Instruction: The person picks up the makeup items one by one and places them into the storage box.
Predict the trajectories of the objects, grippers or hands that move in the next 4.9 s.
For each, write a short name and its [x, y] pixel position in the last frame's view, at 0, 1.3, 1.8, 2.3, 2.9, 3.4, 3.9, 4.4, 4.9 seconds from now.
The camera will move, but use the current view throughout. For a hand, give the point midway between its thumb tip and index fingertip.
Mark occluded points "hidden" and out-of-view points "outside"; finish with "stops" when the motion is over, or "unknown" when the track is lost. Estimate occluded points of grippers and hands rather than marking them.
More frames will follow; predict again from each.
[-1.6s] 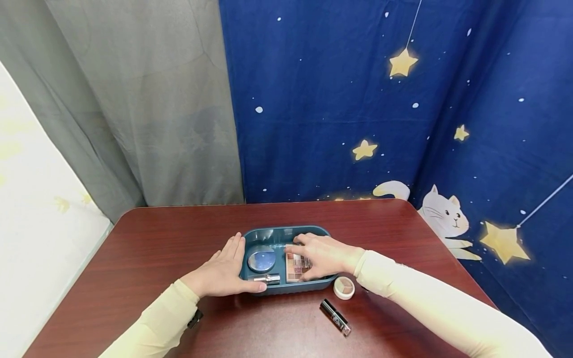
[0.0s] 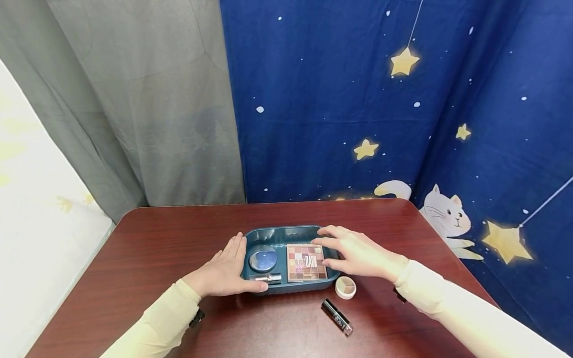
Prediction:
small round white concealer pot: [346, 287] [346, 287] [346, 287] [345, 287] [345, 287] [347, 286] [352, 276] [356, 264] [352, 254]
right hand: [313, 255] [331, 265] [333, 270] [332, 280] [338, 295] [337, 292] [340, 279] [346, 266] [340, 256]

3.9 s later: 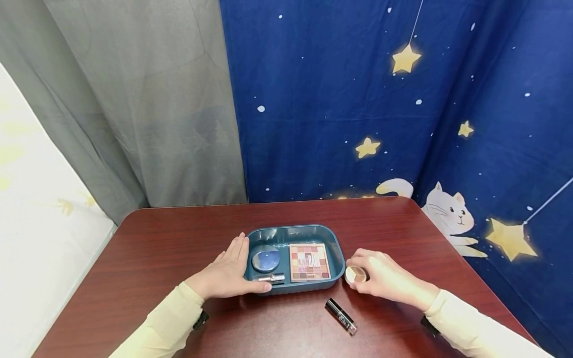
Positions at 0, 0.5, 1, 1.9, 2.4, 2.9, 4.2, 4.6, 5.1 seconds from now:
small round white concealer pot: [355, 275] [360, 263] [355, 253] [319, 242] [304, 244] [292, 255] [279, 271] stops
right hand: [344, 278] [349, 265] [344, 255] [307, 246] [293, 248] [282, 258] [268, 276] stops

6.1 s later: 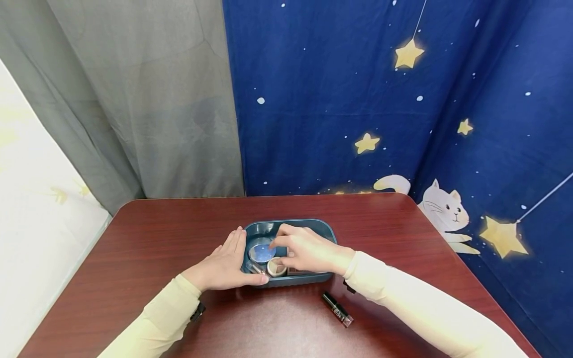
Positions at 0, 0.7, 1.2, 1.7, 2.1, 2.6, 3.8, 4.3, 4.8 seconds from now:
black makeup tube: [337, 309] [337, 309] [337, 309] [337, 309] [337, 309] [335, 307] [335, 301] [324, 290] [320, 265]
right hand: [267, 257] [282, 252] [294, 257] [311, 276] [319, 290] [326, 300] [325, 302] [313, 292] [307, 267]

